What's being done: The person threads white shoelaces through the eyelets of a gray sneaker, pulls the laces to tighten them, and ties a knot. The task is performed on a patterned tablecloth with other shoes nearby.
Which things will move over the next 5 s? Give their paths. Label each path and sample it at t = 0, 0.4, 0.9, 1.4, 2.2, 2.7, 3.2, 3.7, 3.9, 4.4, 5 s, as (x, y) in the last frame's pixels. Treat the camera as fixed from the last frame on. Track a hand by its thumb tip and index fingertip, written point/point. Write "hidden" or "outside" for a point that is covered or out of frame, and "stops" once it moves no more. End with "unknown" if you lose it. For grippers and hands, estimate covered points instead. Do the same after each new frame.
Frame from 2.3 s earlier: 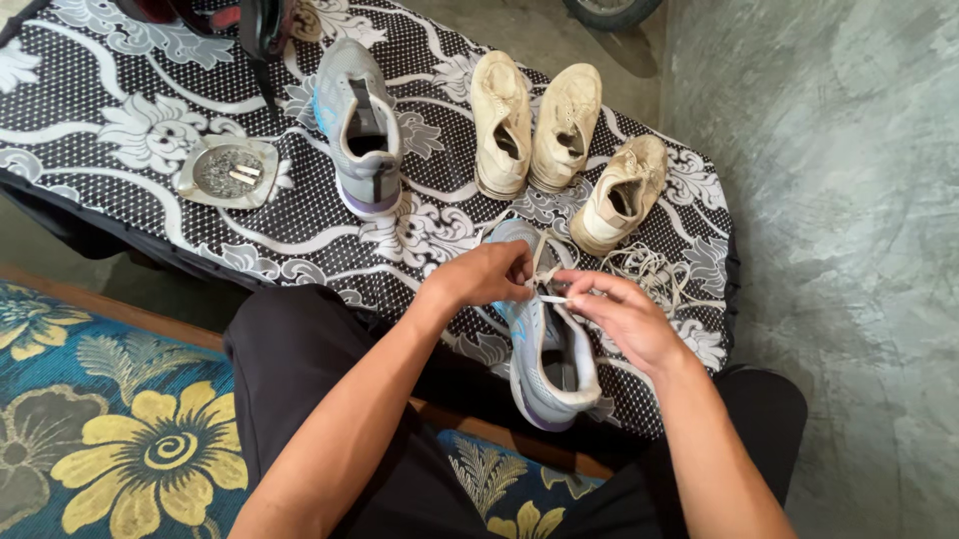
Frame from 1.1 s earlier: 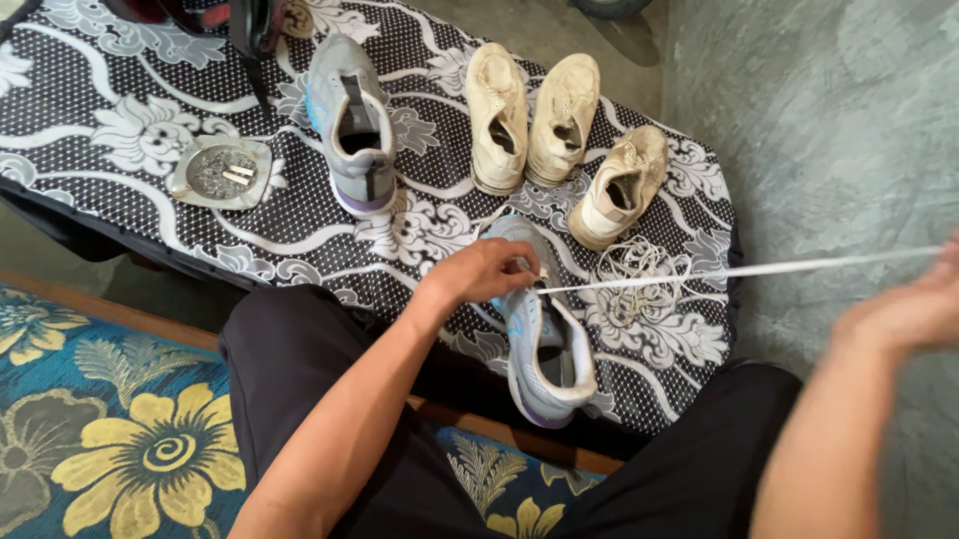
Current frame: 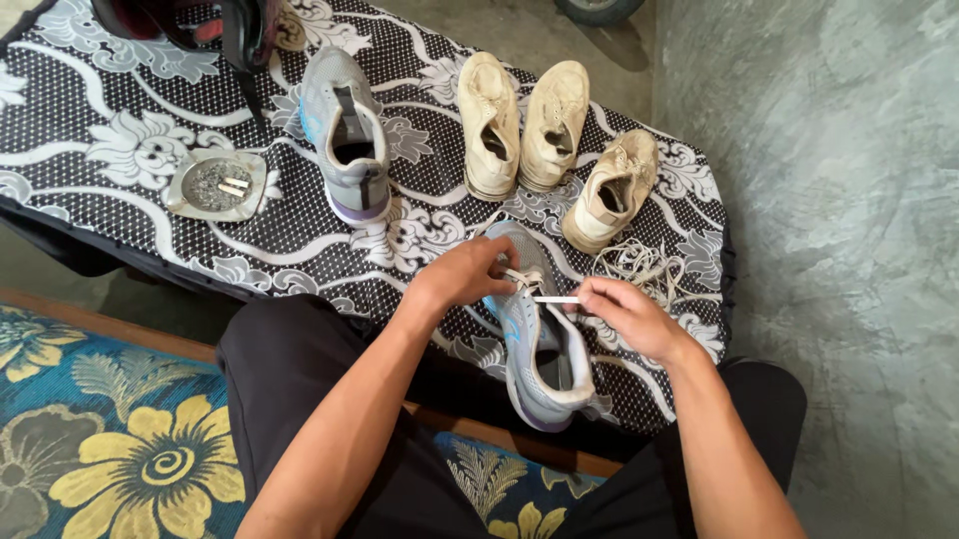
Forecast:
white shoelace: (548, 296) (567, 271) (520, 260) (541, 266) (666, 272) (549, 278) (548, 282) (546, 282) (547, 283) (529, 276) (552, 255)
left hand: (510, 292)/(508, 263) (489, 276)/(486, 263) (532, 263)/(520, 251) (510, 258)/(538, 231) (545, 286)/(543, 277) (539, 299)/(531, 290) (534, 301)/(533, 288) (536, 300)/(532, 287) (535, 298)/(530, 288) (522, 233)/(530, 236) (540, 280)/(544, 270)
right hand: (580, 299)/(574, 309) (630, 212)/(639, 226) (544, 187)/(531, 176) (565, 238)/(560, 249) (860, 174)/(838, 190) (565, 270)/(560, 274) (551, 288)/(552, 282) (549, 290)/(544, 280) (546, 291)/(547, 275) (539, 307)/(536, 274) (562, 244)/(559, 246)

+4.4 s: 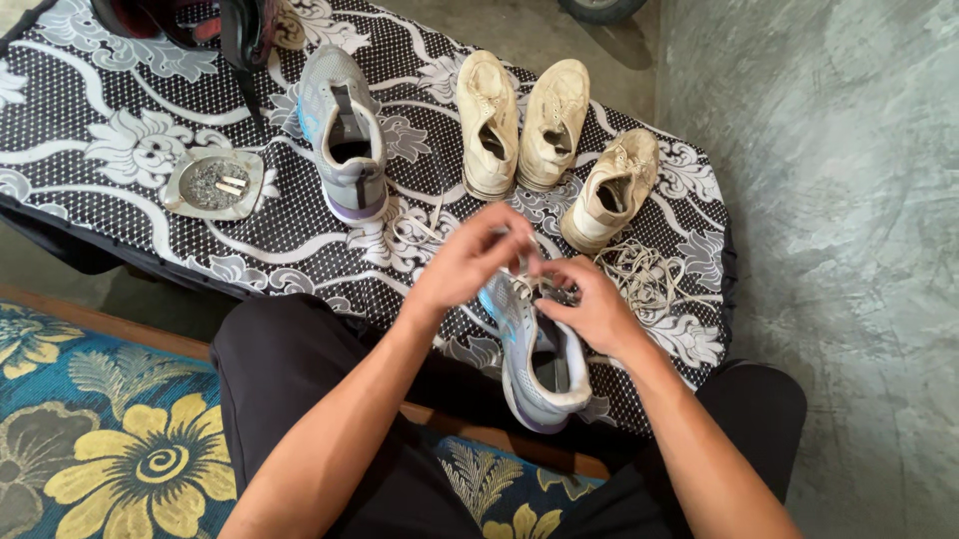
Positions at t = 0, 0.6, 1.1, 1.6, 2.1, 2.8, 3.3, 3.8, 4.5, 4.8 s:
white shoelace: (526, 277) (549, 257) (540, 262) (559, 269) (560, 267) (544, 250) (537, 265) stops
left hand: (519, 234)/(527, 237) (539, 282)/(542, 272) (548, 246)/(551, 251) (457, 191)/(467, 202) (505, 234)/(507, 201) (528, 293)/(530, 285) (531, 283)/(530, 272) (522, 264)/(510, 258) (521, 289)/(522, 279) (529, 296)/(522, 278)
right hand: (537, 309)/(535, 276) (559, 245)/(557, 247) (551, 285)/(539, 275) (640, 225)/(632, 236) (632, 218)/(615, 227) (597, 203)/(585, 195) (538, 315)/(548, 303) (541, 316)/(542, 302) stops

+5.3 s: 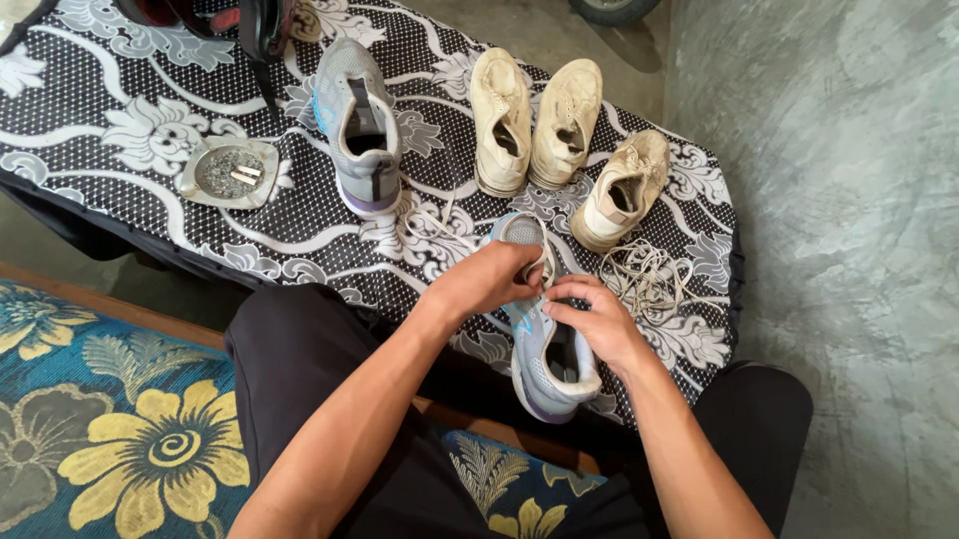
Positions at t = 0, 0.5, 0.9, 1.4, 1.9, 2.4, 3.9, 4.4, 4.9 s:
white shoelace: (544, 268) (546, 269) (541, 268) (547, 290) (630, 267) (584, 275) (539, 283) (580, 264) (574, 203)
left hand: (537, 293)/(531, 279) (532, 299)/(527, 282) (532, 297)/(526, 278) (531, 301)/(532, 270) (529, 301)/(525, 263) (526, 296)/(531, 268) (543, 257)/(549, 247) (539, 251)/(542, 236) (509, 229)/(512, 235)
right hand: (548, 311)/(546, 302) (546, 312)/(548, 295) (543, 312)/(545, 297) (566, 298)/(559, 294) (856, 200)/(848, 205) (711, 225)/(702, 222) (546, 269)/(537, 259) (723, 170)/(703, 185) (840, 158)/(791, 215)

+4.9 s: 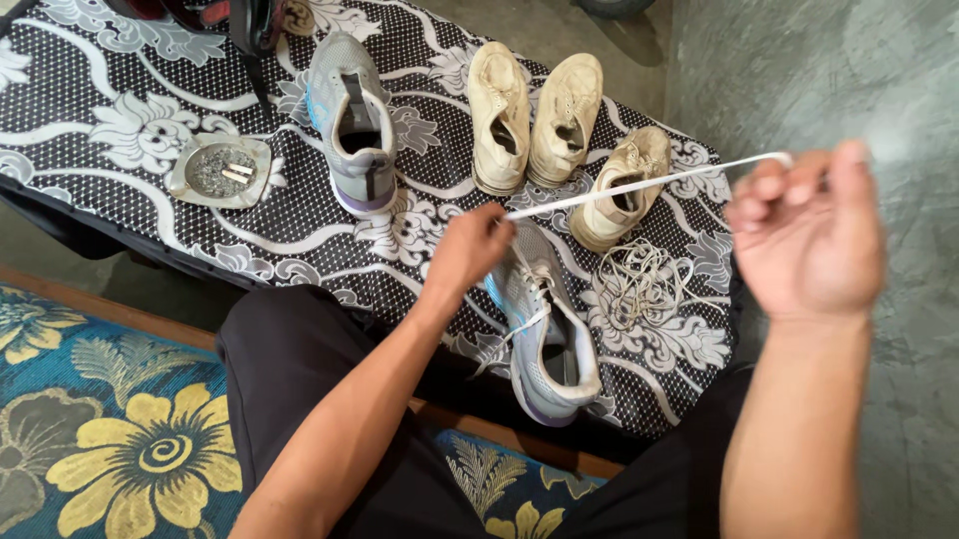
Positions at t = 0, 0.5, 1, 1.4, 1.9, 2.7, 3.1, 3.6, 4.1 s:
white shoelace: (577, 201) (528, 272) (543, 275) stops
left hand: (510, 226)/(513, 232) (522, 228)/(497, 216) (549, 298)/(542, 286) (549, 303)/(547, 291) (544, 307)/(550, 292) (545, 304)/(545, 292) stops
right hand: (857, 158)/(803, 217) (609, 271)/(589, 257) (575, 280)/(576, 264) (577, 281)/(574, 268) (577, 281)/(580, 266) (571, 287)/(572, 281) (562, 290)/(566, 282) stops

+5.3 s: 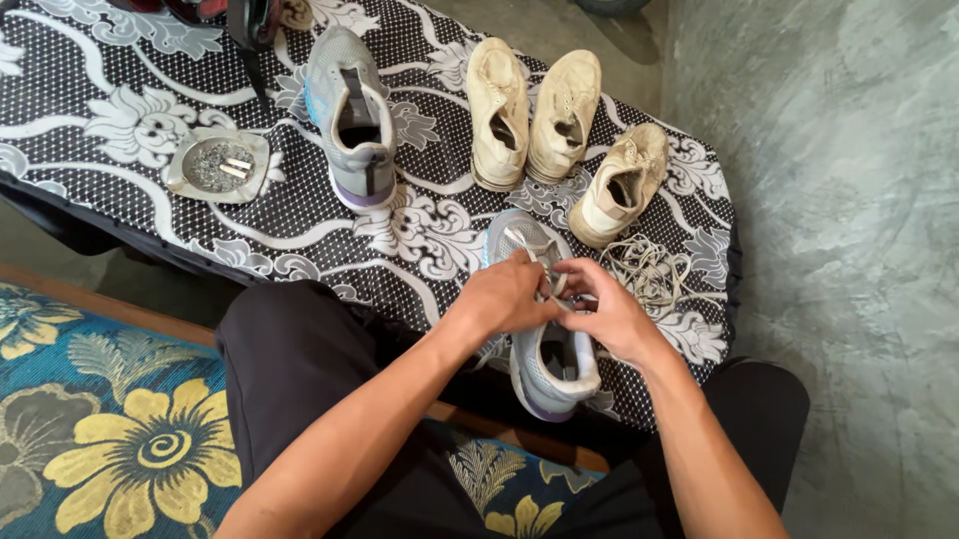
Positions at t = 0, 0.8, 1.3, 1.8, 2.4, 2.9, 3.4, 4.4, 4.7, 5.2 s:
white shoelace: (548, 277) (555, 268) (538, 272) (534, 271) (582, 289) (664, 285) (663, 287) (547, 278) (563, 281) (557, 286)
left hand: (554, 312)/(538, 291) (468, 176)/(487, 187) (317, 104)/(338, 95) (536, 240)/(548, 238) (554, 269)/(551, 265) (562, 338)/(557, 272) (567, 333)/(559, 297) (535, 249)/(531, 237) (535, 286)/(549, 266) (530, 336)/(549, 303)
right hand: (561, 317)/(556, 272) (584, 308)/(579, 250) (573, 310)/(560, 256) (530, 296)/(531, 252) (665, 214)/(672, 249) (873, 148)/(865, 217) (837, 143)/(838, 215) (621, 245)/(607, 253) (579, 262)/(585, 272) (560, 295)/(569, 291)

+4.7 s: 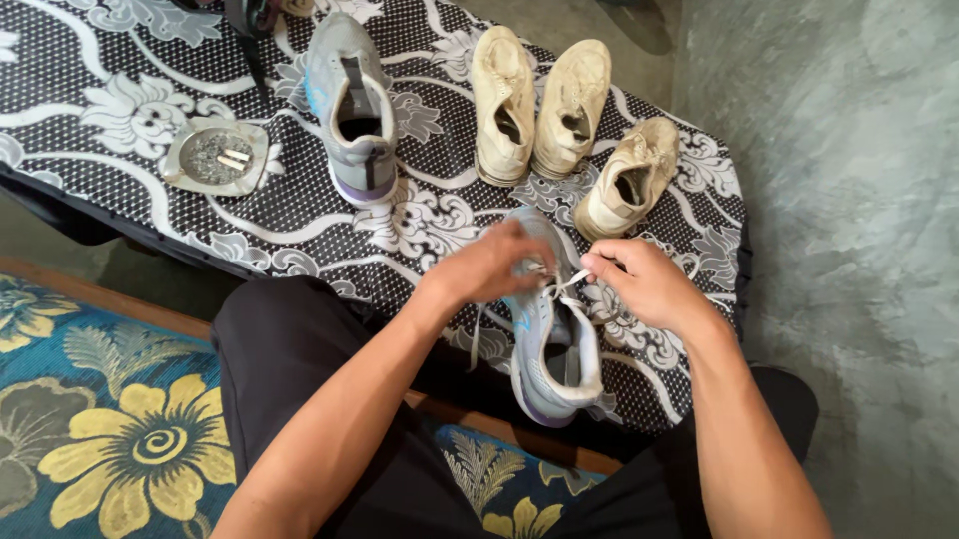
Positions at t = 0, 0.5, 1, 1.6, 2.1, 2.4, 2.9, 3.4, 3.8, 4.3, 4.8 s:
white shoelace: (566, 281) (560, 286) (554, 281) (556, 292) (546, 293) (536, 289) (550, 288) (575, 296) (680, 239) (560, 280) (531, 279)
left hand: (537, 286)/(552, 265) (531, 337)/(551, 303) (541, 316)/(549, 297) (534, 314)/(548, 292) (531, 312)/(547, 288) (531, 309)/(547, 286) (537, 305)/(548, 286) (532, 306)/(549, 283) (534, 310)/(550, 272) (572, 301)/(583, 281) (504, 219)/(506, 230)
right hand: (583, 262)/(590, 273) (563, 296)/(573, 292) (548, 296)/(562, 289) (548, 302)/(551, 293) (549, 311)/(544, 301) (550, 313)/(539, 300) (548, 326)/(546, 308) (649, 283)/(632, 281) outside (683, 110)/(675, 144) (551, 244)/(562, 252)

